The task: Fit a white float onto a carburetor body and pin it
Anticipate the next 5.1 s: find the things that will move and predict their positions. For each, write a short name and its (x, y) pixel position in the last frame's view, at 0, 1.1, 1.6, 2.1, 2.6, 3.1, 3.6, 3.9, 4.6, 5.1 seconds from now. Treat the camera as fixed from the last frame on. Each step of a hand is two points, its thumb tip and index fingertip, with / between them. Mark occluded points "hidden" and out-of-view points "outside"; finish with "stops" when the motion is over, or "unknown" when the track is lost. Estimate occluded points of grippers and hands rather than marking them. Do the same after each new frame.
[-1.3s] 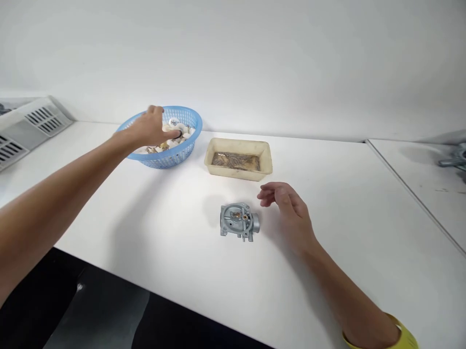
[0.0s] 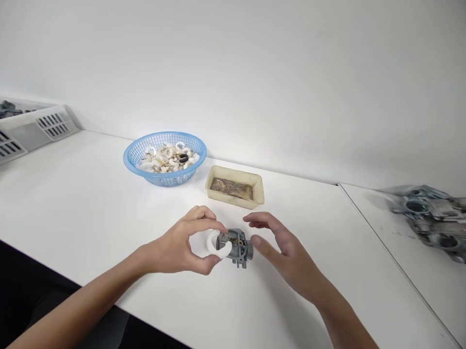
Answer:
white horseshoe-shaped float: (218, 244) (238, 245) (234, 246) (236, 246) (235, 248) (233, 246) (236, 250) (235, 249) (239, 251) (239, 250)
left hand: (211, 256)/(227, 235) (235, 258)/(246, 233) (225, 256)/(250, 235) (237, 262)/(254, 241) (234, 259)/(251, 232) (239, 267)/(239, 231) (241, 264)/(244, 240) (238, 261)/(241, 244) (246, 267)/(244, 246) (235, 267)/(239, 238)
right hand: (250, 233)/(245, 221) (243, 256)/(242, 232) (242, 258)/(242, 238) (249, 253)/(244, 242) (247, 253)/(244, 243) (242, 256)/(242, 235) (249, 252)/(244, 241) (248, 256)/(243, 240) (246, 261)/(241, 234) (244, 260)/(241, 238)

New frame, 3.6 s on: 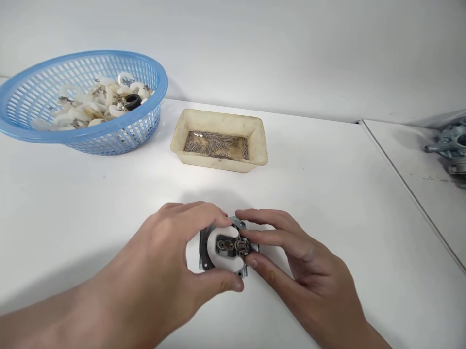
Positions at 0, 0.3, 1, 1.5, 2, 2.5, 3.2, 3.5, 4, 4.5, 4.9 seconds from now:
grey metal carburetor body: (228, 248) (227, 251) (230, 256) (230, 252) (233, 257) (234, 255) (231, 258) (228, 251) (223, 254) (225, 257) (231, 255)
white horseshoe-shaped float: (225, 248) (223, 248) (231, 254) (231, 248) (240, 258) (238, 256) (236, 260) (230, 250) (221, 252) (222, 257) (222, 256)
left hand: (235, 268)/(238, 230) (229, 263)/(235, 239) (243, 273)/(240, 244) (226, 273)/(230, 226) (227, 279)/(247, 232) (215, 284)/(239, 228) (213, 285)/(244, 227) (211, 277)/(234, 221) (202, 276)/(224, 224) (213, 280)/(231, 235) (214, 276)/(227, 236)
right hand: (248, 247)/(239, 237) (246, 253)/(238, 233) (243, 263)/(233, 231) (240, 263)/(234, 229) (232, 272)/(235, 231) (238, 271)/(234, 232) (240, 268)/(235, 237) (234, 263)/(226, 228) (224, 269)/(221, 224) (233, 274)/(229, 234) (238, 261)/(238, 249)

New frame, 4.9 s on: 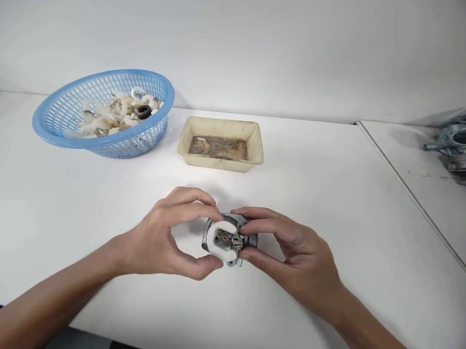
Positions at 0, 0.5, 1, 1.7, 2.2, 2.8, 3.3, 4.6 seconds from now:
grey metal carburetor body: (229, 238) (232, 237) (233, 230) stops
white horseshoe-shaped float: (222, 240) (223, 236) (228, 229) stops
left hand: (216, 257)/(226, 223) (215, 245)/(225, 219) (221, 237)/(226, 213) (224, 250)/(225, 203) (223, 243)/(229, 214) (225, 242)/(236, 214) (226, 243)/(238, 215) (234, 251)/(239, 216)
right hand: (236, 245)/(236, 234) (234, 267)/(232, 226) (233, 251)/(232, 205) (233, 251)/(233, 205) (230, 252)/(230, 206) (229, 253)/(231, 204) (229, 253)/(230, 205) (228, 259)/(230, 204)

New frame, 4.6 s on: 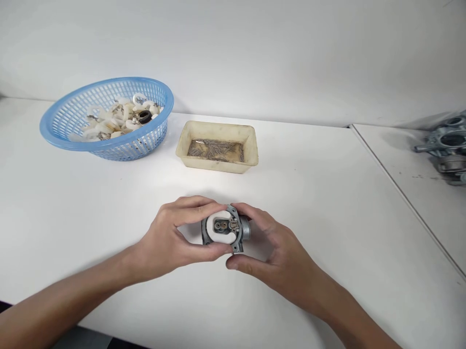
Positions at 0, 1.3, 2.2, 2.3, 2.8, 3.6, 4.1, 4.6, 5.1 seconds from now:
white horseshoe-shaped float: (221, 227) (222, 226) (193, 204) (123, 149) (229, 228) (224, 226) (222, 227) (224, 228) (201, 231)
left hand: (229, 247)/(234, 214) (228, 248)/(240, 213) (192, 208)/(198, 173) (169, 186)/(170, 149) (228, 243)/(239, 211) (223, 238)/(229, 214) (218, 237)/(232, 213) (218, 234)/(234, 214) (198, 238)/(215, 210)
right hand: (224, 256)/(226, 204) (226, 249)/(226, 205) (225, 253)/(226, 209) (225, 253)/(226, 211) (225, 249)/(224, 212) (224, 249)/(223, 217) (223, 251)/(224, 218) (224, 251)/(224, 220) (224, 247)/(222, 210)

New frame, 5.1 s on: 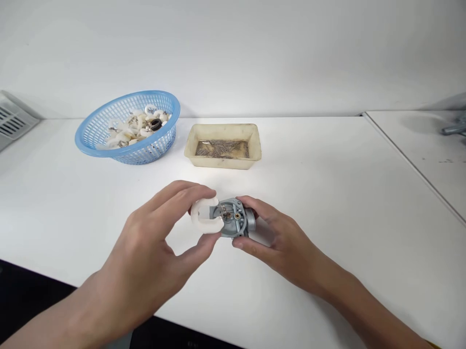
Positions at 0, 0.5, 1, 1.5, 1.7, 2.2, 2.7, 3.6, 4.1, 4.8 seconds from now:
white horseshoe-shaped float: (207, 215) (205, 206) (186, 207) (155, 214) (111, 210) (221, 216) (231, 220) (227, 220) stops
left hand: (205, 222)/(218, 197) (202, 222)/(209, 183) (187, 191)/(195, 194) (144, 219)/(150, 203) (105, 232)/(115, 198) (216, 231)/(232, 206) (223, 231)/(254, 214) (223, 228)/(223, 200) (223, 227)/(234, 204) (228, 234)/(237, 206)

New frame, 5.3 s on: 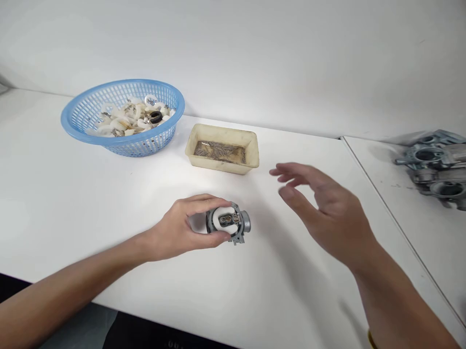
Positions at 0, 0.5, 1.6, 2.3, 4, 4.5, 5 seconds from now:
right hand: (276, 182)/(271, 168) (239, 234)/(232, 208) (237, 237)/(233, 212) (236, 237)/(232, 211) (211, 151)/(215, 147) unknown

